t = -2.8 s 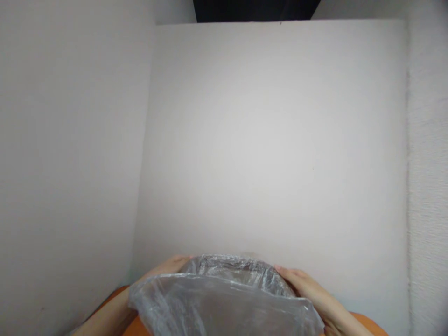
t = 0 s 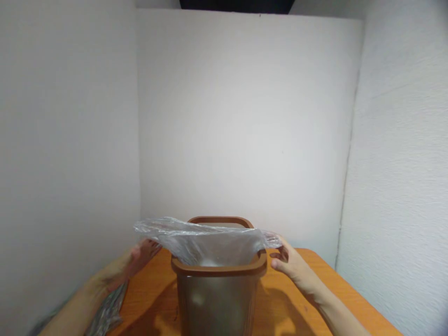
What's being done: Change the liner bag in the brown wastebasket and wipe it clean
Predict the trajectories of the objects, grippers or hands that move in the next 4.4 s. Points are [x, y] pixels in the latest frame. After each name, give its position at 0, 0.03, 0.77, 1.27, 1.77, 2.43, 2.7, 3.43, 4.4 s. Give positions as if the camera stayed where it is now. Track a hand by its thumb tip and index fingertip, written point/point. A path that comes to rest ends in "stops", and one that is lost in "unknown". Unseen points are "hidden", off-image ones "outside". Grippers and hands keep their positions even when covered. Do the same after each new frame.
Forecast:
translucent liner bag filled with trash: [217, 248] [217, 248] [217, 248] [217, 245] [218, 235] [212, 245] [215, 249] [217, 247] [211, 246]
right hand: [271, 258]/[264, 234] [268, 257]/[261, 233] [283, 245]/[273, 236] [262, 230]/[255, 225] [255, 194]/[251, 199] [214, 216]/[214, 216] [218, 207]/[215, 215] [216, 219]/[219, 222] [223, 220]/[220, 219]

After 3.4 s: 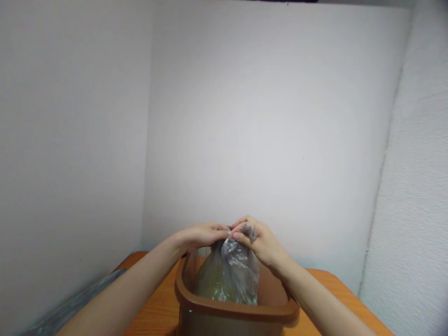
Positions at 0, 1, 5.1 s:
translucent liner bag filled with trash: [230, 271] [223, 268] [331, 287]
left hand: [238, 239]/[233, 249] [234, 229]/[228, 231] unknown
right hand: [231, 235]/[233, 238] [238, 236]/[235, 235] [338, 270]/[333, 259]

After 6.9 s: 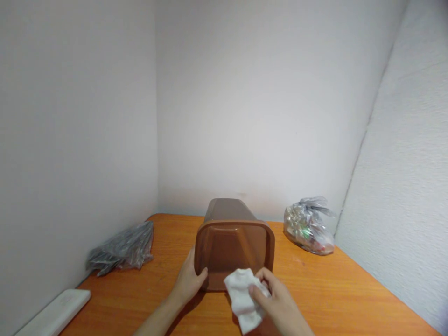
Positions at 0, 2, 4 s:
brown plastic wastebasket: [233, 244] [238, 242] [251, 237]
white cleaning wipe: [245, 298] [238, 270] hidden
left hand: [204, 266]/[206, 245] [203, 255]/[210, 228] [223, 254]/[223, 225]
right hand: [251, 286]/[256, 291] [230, 297]/[237, 274] unknown

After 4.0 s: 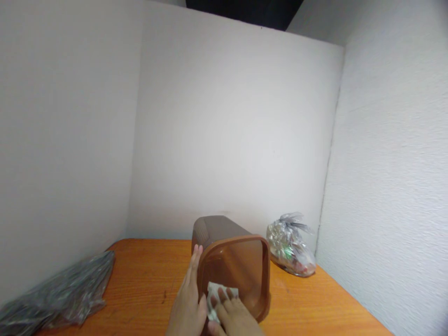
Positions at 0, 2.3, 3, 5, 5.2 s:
brown plastic wastebasket: [231, 266] [208, 270] [212, 281] [238, 265] [229, 279]
white cleaning wipe: hidden hidden [226, 326] [242, 292] [239, 258]
left hand: [198, 291]/[199, 252] [174, 305]/[179, 275] [171, 325]/[171, 298] [224, 253]/[224, 239] [220, 251]/[223, 242]

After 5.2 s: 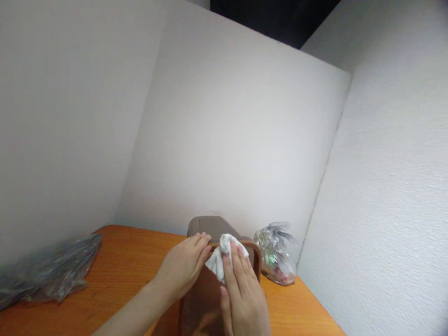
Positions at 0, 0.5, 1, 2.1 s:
brown plastic wastebasket: [214, 275] [212, 278] [211, 278] [197, 236]
white cleaning wipe: [225, 257] [231, 238] hidden [228, 258]
left hand: [209, 248]/[212, 240] [200, 249]/[203, 238] [184, 253]/[188, 242] [177, 202]/[170, 210]
right hand: [226, 288]/[225, 258] [239, 251]/[234, 231] unknown

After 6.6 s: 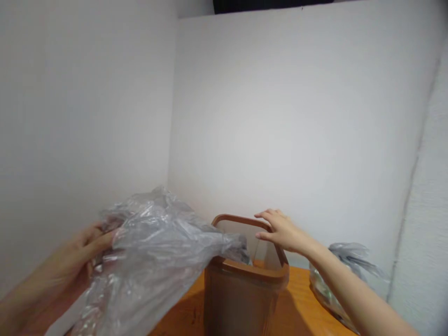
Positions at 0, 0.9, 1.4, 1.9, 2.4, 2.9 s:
empty translucent gray liner bag: [150, 259] [245, 211] [264, 274] [243, 271] [246, 260] [243, 251]
left hand: [132, 235]/[129, 227] [216, 190]/[212, 192] [199, 245]/[201, 251] [192, 244]/[199, 247] [183, 245]/[181, 227] [202, 227]/[198, 234]
right hand: [259, 235]/[256, 221] [287, 189]/[287, 193] [326, 252]/[314, 248] [292, 254]/[286, 258] [310, 271]/[309, 250] [291, 236]/[289, 245]

